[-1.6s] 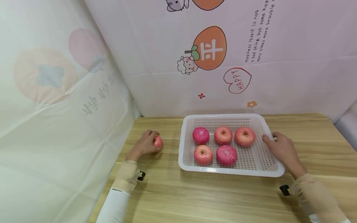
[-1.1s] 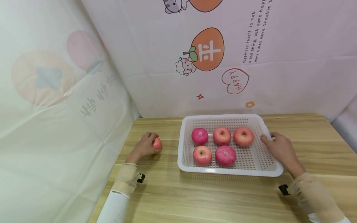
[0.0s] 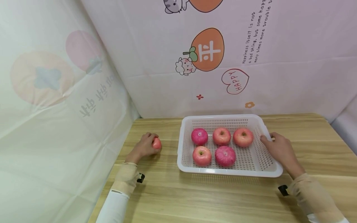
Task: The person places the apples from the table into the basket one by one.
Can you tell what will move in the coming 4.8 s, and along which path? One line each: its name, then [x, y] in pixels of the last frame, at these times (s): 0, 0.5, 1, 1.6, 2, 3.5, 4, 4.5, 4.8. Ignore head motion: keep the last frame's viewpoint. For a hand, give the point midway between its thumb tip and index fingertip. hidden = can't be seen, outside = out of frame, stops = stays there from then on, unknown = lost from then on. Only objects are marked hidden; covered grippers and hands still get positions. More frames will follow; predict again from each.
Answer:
red apple: [156, 145] [155, 144] [155, 143] [155, 141] [156, 139] [163, 134] [166, 133] [170, 131] [173, 130]
left hand: [162, 143] [162, 143] [162, 142] [162, 140] [163, 138] [169, 134] [172, 133] [177, 131] [180, 130]

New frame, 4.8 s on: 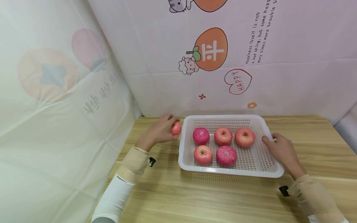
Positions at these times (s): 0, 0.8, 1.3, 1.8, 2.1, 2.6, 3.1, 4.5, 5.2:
red apple: [175, 128] [182, 127] [188, 127] [193, 126] [195, 126] [201, 125] [208, 126] [225, 130] [231, 132]
left hand: [182, 129] [189, 128] [194, 129] [200, 129] [203, 128] [208, 128] [214, 128] [232, 133] [238, 134]

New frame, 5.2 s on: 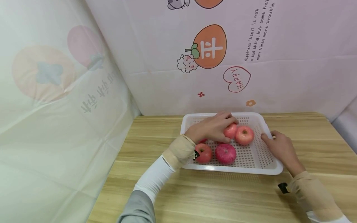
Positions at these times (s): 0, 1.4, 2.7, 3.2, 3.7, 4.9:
red apple: [230, 130] [245, 140] [253, 147] [253, 150] [253, 153] hidden
left hand: [237, 132] [252, 143] [260, 150] [260, 152] [260, 156] unknown

